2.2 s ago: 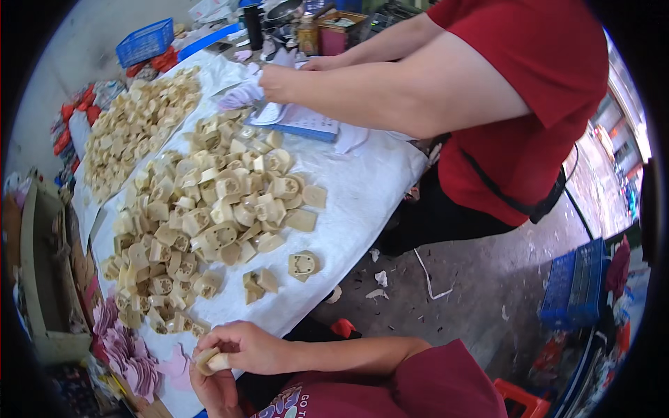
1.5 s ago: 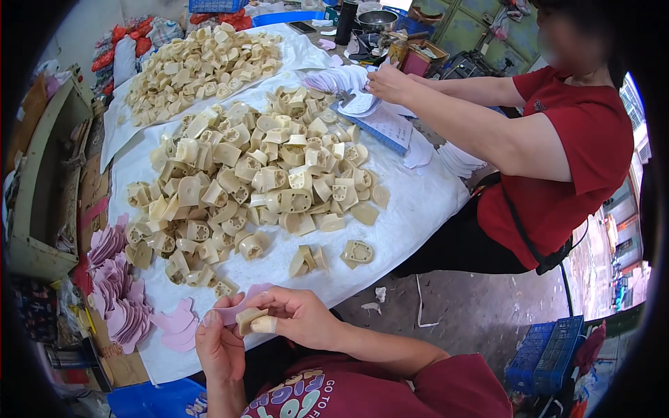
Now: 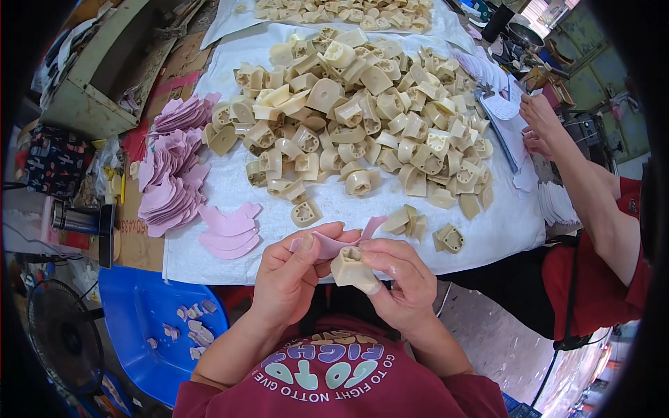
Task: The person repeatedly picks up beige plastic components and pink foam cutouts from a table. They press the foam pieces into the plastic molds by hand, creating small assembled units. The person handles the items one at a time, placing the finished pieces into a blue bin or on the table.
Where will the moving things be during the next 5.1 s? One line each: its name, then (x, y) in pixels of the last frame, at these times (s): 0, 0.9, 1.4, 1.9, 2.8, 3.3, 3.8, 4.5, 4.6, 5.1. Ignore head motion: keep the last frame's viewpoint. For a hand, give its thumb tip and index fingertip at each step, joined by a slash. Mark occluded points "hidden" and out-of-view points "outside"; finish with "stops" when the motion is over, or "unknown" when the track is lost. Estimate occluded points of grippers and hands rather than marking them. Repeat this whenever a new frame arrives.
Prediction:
beige plastic heel block: (350, 268) (346, 255) (350, 266) (350, 251) (348, 260) (334, 266) (345, 270) (340, 272) (340, 274) (344, 265)
pink foam cutout: (337, 243) (340, 241) (363, 238) (337, 254) (348, 248) (355, 244) (360, 257) (323, 273) (323, 274) (340, 249)
left hand: (309, 237)/(338, 227) (322, 245)/(336, 241) (340, 261)/(349, 227) (327, 247)/(340, 233) (336, 258)/(333, 248) (327, 281)/(320, 272) (332, 284)/(335, 277) (327, 283)/(338, 286) (330, 283)/(339, 287) (332, 273)/(332, 273)
right hand: (359, 275)/(365, 255) (362, 269)/(361, 249) (361, 268)/(357, 254) (355, 255)/(356, 238) (349, 263)/(353, 252) (383, 287)/(411, 209) (381, 265)/(359, 253) (348, 295)/(356, 266) (346, 298)/(355, 272) (362, 276)/(359, 252)

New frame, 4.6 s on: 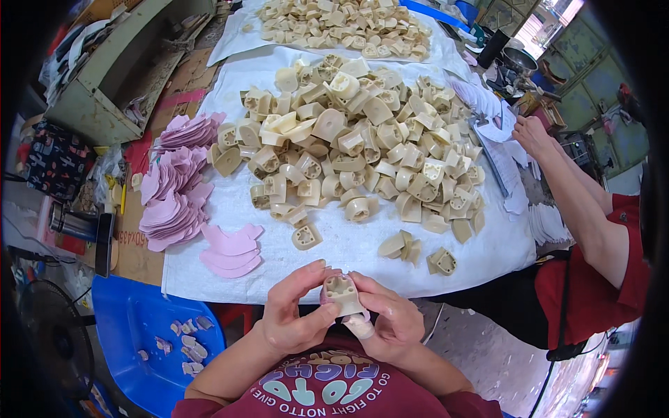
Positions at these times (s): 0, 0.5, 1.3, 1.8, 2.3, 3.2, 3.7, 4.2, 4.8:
beige plastic heel block: (342, 295) (345, 286) (339, 298) (341, 305) (340, 304) (340, 283) (342, 281) (338, 296) (331, 295)
pink foam cutout: (325, 295) (342, 271) (355, 286) (365, 287) (364, 281) (348, 291) (334, 276) (339, 308) (331, 305)
left hand: (331, 302)/(341, 306) (333, 293)/(335, 293) (333, 312)/(329, 306) (336, 320)/(331, 313) (332, 315)/(331, 311) (333, 296)/(333, 290) (334, 290)/(333, 283) (335, 292)/(331, 281) (328, 294)/(327, 286)
right hand: (347, 317)/(356, 293) (362, 297)/(359, 275) (351, 318)/(348, 259) (369, 300)/(343, 281) (366, 286)/(348, 284) (361, 292)/(350, 271) (348, 294)/(352, 275) (356, 296)/(349, 276) (344, 293)/(346, 284)

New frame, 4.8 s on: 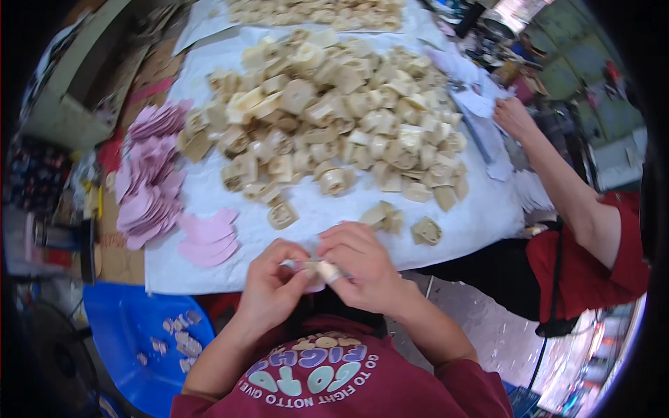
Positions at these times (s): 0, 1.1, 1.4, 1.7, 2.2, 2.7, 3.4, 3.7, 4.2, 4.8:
beige plastic heel block: (311, 274) (285, 252) (285, 248) (282, 252) (292, 256) (296, 263) (310, 269) (312, 266) (294, 258) (302, 248)
pink foam cutout: (313, 284) hidden hidden hidden (280, 252) (285, 262) (306, 271) (308, 270) (290, 258) (292, 244)
left hand: (309, 273)/(306, 264) (264, 224)/(271, 198) (273, 227)/(276, 192) (276, 224)/(275, 186) (278, 269)/(261, 202) (307, 287)/(259, 192) (291, 280)/(314, 232) (294, 277)/(326, 244) (286, 271)/(292, 244) (309, 262)/(293, 240)
right hand: (325, 271)/(325, 260) (299, 253)/(282, 224) (291, 243)/(276, 220) (284, 253)/(277, 219) (311, 282)/(290, 240) (311, 243)/(274, 235) (325, 249)/(310, 255) (322, 262)/(313, 259) (316, 258)/(309, 246) (315, 242)/(304, 229)

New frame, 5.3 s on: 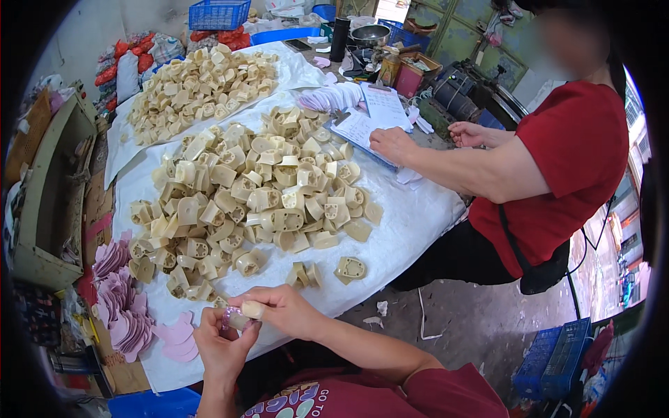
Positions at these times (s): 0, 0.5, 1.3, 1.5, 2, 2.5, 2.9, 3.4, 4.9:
beige plastic heel block: (236, 318) (245, 310) (235, 309) (237, 322) (238, 336) (233, 342) (218, 335) hidden hidden
pink foam cutout: (231, 312) (236, 304) (229, 306) (230, 319) (231, 330) (234, 353) (217, 346) hidden hidden
left hand: (255, 319)/(232, 319) (260, 313)/(236, 313) (240, 320)/(224, 294) (222, 320)/(223, 297) (218, 327)/(235, 310) (209, 324)/(230, 321) (195, 312)/(214, 313) (127, 371)/(133, 366) (171, 357)/(155, 348)
right hand: (242, 306)/(230, 301) (253, 300)/(237, 291) (246, 301)/(244, 324) (248, 324)/(255, 332) (245, 332)/(252, 337) (231, 334)/(232, 343) (216, 327)/(217, 336) (279, 302)/(267, 301) (246, 330)/(245, 325)

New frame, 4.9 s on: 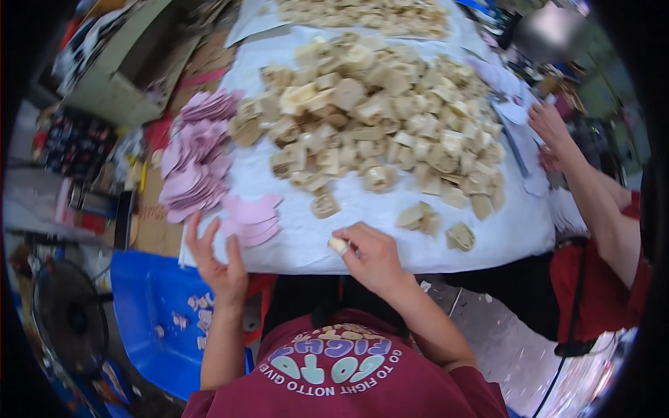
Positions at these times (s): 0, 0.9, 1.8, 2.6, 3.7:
pink foam cutout: (252, 209) (262, 202) (300, 240) (336, 163) (337, 156)
beige plastic heel block: (411, 217) (411, 217) hidden (361, 219) (377, 209)
left hand: (229, 238)/(218, 220) (247, 237)/(233, 217) (283, 224)/(296, 215) (311, 167)/(341, 186) (317, 158)/(349, 174)
right hand: (336, 245)/(337, 239) (291, 201)/(288, 195) (411, 217)/(405, 202) (357, 239)/(377, 213) (372, 237)/(382, 222)

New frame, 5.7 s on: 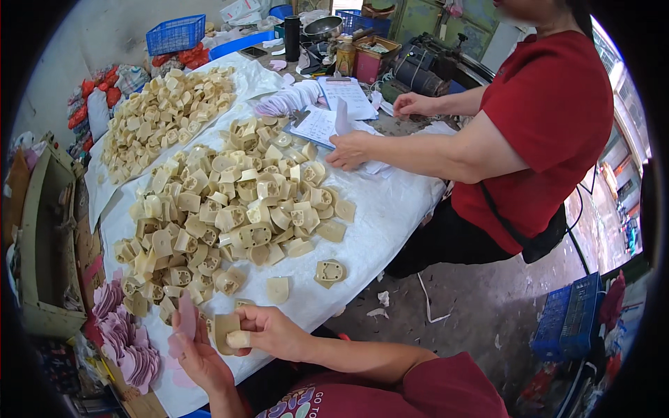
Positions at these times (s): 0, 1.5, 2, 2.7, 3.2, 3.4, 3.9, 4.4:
pink foam cutout: (186, 320) (210, 351) (217, 350) (218, 344) (213, 347) (220, 335) (226, 339) (226, 333)
beige plastic heel block: (226, 333) (226, 332) (226, 328) (231, 358) (231, 356) (231, 346) (235, 345) (234, 340)
left hand: (176, 336)/(175, 311) (198, 348)/(217, 327) (204, 347)/(221, 327) (195, 347)/(211, 328) (196, 350)/(213, 328) (211, 348)/(215, 333) (214, 344)/(228, 336) (226, 352)/(217, 329)
right hand: (230, 336)/(224, 330) (230, 328)/(220, 323) (231, 326)/(220, 320) (248, 358)/(230, 349) (245, 358)/(231, 350) (249, 349)/(233, 341) (252, 350)/(237, 342) (245, 344)/(235, 332)

